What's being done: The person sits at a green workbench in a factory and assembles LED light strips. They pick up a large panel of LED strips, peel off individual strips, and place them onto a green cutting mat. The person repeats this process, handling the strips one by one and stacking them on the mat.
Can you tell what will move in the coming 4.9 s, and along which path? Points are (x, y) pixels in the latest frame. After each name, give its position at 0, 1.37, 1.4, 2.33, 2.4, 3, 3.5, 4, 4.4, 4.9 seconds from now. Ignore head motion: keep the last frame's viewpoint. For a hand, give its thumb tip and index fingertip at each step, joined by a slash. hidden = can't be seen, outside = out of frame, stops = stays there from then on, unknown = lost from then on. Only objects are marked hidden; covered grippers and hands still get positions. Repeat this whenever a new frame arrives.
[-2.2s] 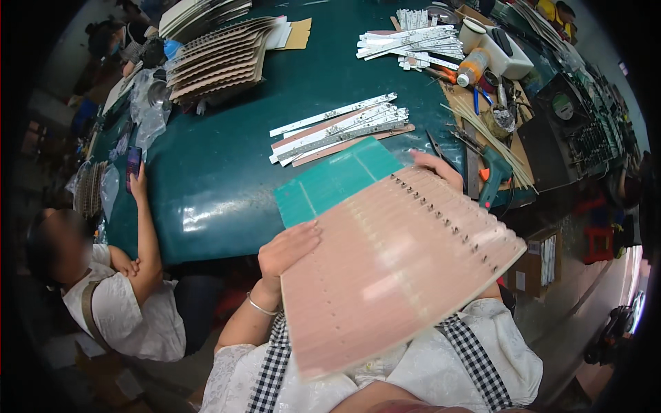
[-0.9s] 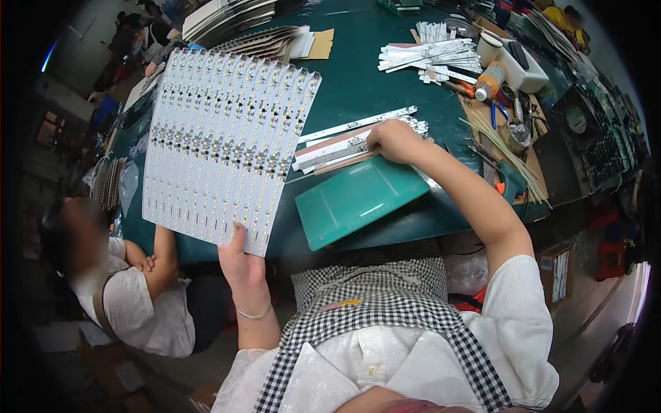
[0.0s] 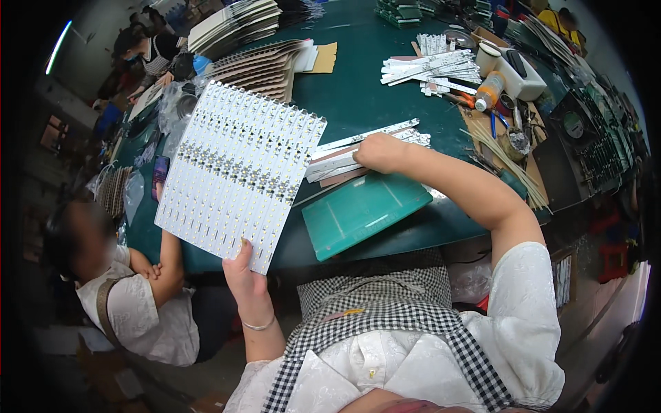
large white LED strip panel: (240, 173) (271, 152) (275, 151) (342, 159) (340, 156) (340, 158) (381, 209) (384, 232) (413, 278) (412, 274)
left hand: (247, 239)/(234, 219) (260, 234)/(248, 208) (267, 233)/(253, 208) (315, 228)/(309, 212) (315, 229)/(309, 213) (316, 232)/(309, 215) (325, 252)/(323, 243) (329, 254)/(328, 237) (337, 262)/(340, 251) (335, 254)/(338, 242)
right hand: (370, 161)/(372, 160) (523, 162)/(522, 153) (524, 161)/(523, 152) (422, 176)/(416, 157) (421, 175)/(416, 156) (423, 180)/(419, 160) (430, 193)/(431, 178) (426, 186)/(429, 175) (428, 182)/(429, 176) (432, 175)/(431, 157)

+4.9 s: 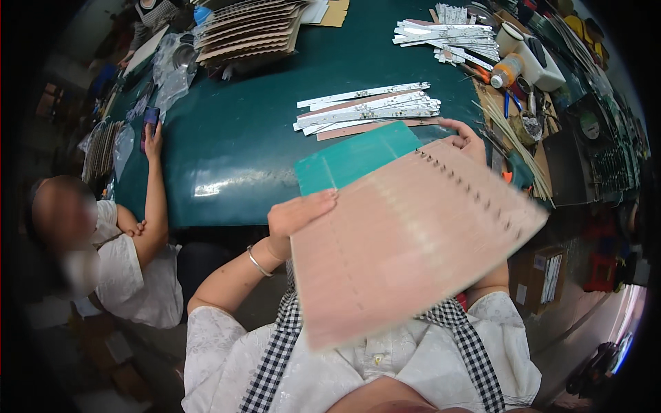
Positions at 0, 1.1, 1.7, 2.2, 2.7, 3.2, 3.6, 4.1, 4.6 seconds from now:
large white LED strip panel: (408, 243) (276, 76) (255, 66) (333, 114) (338, 116) (339, 118) (402, 222) (297, 101) (229, 157)
narrow white LED strip: hidden (383, 84) (363, 100) hidden hidden hidden hidden hidden hidden
LED strip with edge rail: hidden hidden hidden hidden hidden hidden hidden (368, 171) (355, 178)
left hand: (326, 212)/(330, 200) (312, 152)/(295, 141) (264, 162)/(251, 145) (300, 185)/(290, 161) (310, 178)/(298, 157) (312, 188)/(303, 173) (326, 205)/(326, 193) (281, 171)/(277, 160) (231, 206)/(227, 197)
right hand: (438, 141)/(439, 123) (353, 128)/(352, 145) (404, 78)/(379, 82) (425, 143)/(422, 128) (429, 145)/(431, 132) (432, 133)/(426, 111) (434, 138)/(431, 130) (426, 145)/(424, 131) (381, 163)/(378, 153)

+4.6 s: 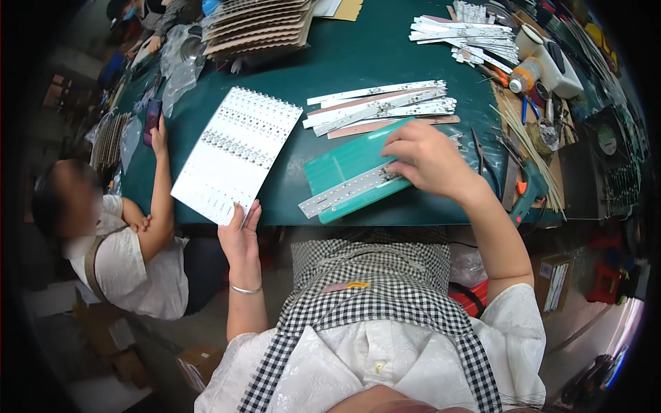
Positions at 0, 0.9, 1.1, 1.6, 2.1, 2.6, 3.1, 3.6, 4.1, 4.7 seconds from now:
large white LED strip panel: (238, 153) (249, 164) (249, 164) (249, 164) (249, 164) (249, 164) (249, 164) (249, 164) (238, 162) (352, 118)
LED strip with edge rail: (367, 183) (375, 179) (378, 183) (380, 175) (390, 179) (388, 182) (382, 181) (366, 84) (361, 92) hidden
left hand: (238, 204)/(235, 194) (337, 196)/(339, 183) (340, 197)/(344, 189) (339, 194)/(341, 188) (337, 201)/(347, 190) (346, 210)/(353, 195) (342, 215)/(339, 194) (233, 221)/(238, 231) (234, 221)/(232, 207) (306, 207)/(305, 183)
right hand: (395, 168)/(392, 157) (395, 171)/(390, 163) (397, 174)/(394, 168) (402, 168)/(399, 162) (442, 156)/(436, 154) (442, 160)/(438, 159) (436, 154)/(428, 150) (414, 82)/(410, 74) (392, 85)/(388, 78) (434, 122)/(426, 95)

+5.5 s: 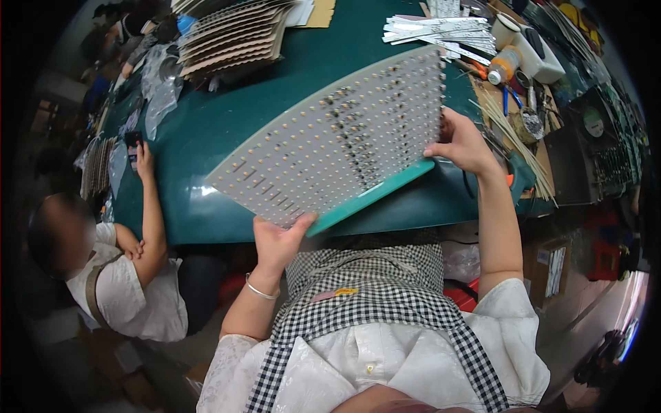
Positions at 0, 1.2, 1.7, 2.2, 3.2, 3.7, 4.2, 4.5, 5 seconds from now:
large white LED strip panel: (346, 145) (243, 110) (271, 110) (335, 141) (351, 161) (390, 223) (393, 234) (400, 237) (341, 151)
narrow white LED strip: hidden (360, 149) (377, 113) hidden hidden hidden hidden hidden hidden
left hand: (313, 216)/(302, 198) (260, 194)/(255, 187) (272, 204)/(260, 189) (298, 198)/(288, 178) (311, 214)/(304, 202) (320, 230)/(321, 224) (324, 235)/(329, 230) (326, 245)/(334, 238) (286, 194)/(282, 180)
right hand: (427, 150)/(423, 119) (435, 125)/(440, 125) (412, 99)/(414, 87) (408, 136)/(403, 112) (427, 154)/(426, 135) (429, 152)/(425, 146) (435, 167)/(436, 152) (430, 156)/(427, 146) (423, 141)/(424, 131)

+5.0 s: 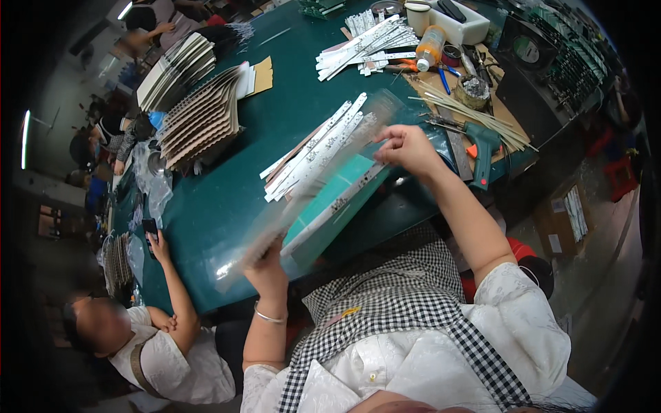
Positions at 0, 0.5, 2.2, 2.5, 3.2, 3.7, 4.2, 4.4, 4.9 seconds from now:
large white LED strip panel: (305, 191) (266, 175) (199, 195) (290, 194) (313, 189) (317, 192) (337, 203) (335, 202) (368, 237)
narrow white LED strip: (339, 203) (347, 135) hidden hidden hidden hidden hidden hidden hidden
left hand: (276, 241)/(269, 230) (274, 249)/(258, 232) (212, 268)/(196, 257) (268, 256)/(255, 243) (288, 241)/(278, 226) (301, 248)/(286, 232) (306, 251)/(298, 249) (307, 253)/(301, 249) (313, 263)/(312, 255)
right hand: (377, 154)/(376, 145) (352, 107)/(348, 106) (363, 112)/(362, 111) (361, 130)/(355, 124) (377, 156)/(371, 144) (385, 159)/(373, 139) (386, 159)/(378, 135) (385, 159)/(380, 143) (389, 164)/(386, 152)

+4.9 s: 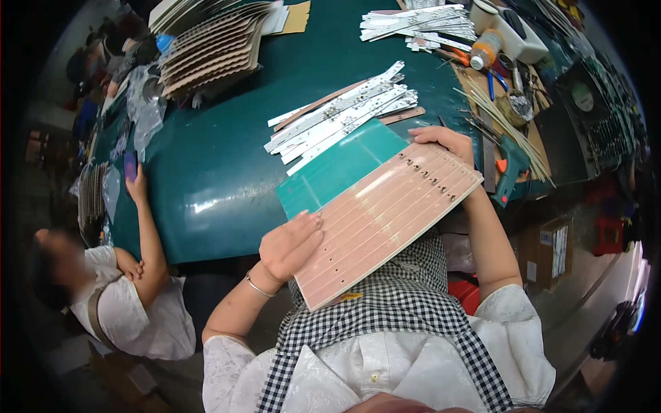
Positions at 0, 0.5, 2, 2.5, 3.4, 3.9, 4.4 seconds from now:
large white LED strip panel: (382, 222) (194, 135) (334, 182) (297, 154) (334, 167) (345, 177) (364, 198)
narrow white LED strip: hidden hidden (350, 194) (385, 74) hidden hidden hidden
left hand: (314, 237)/(315, 228) (211, 212)/(193, 200) (272, 219)/(261, 204) (263, 216)/(243, 200) (297, 209)/(283, 190) (305, 223)/(297, 214) (306, 227)/(308, 218)
right hand: (422, 150)/(421, 137) (400, 92)/(400, 88) (416, 140)/(416, 134) (394, 81)/(396, 74) (411, 134)/(409, 118) (418, 147)/(413, 131) (416, 141)/(414, 133)

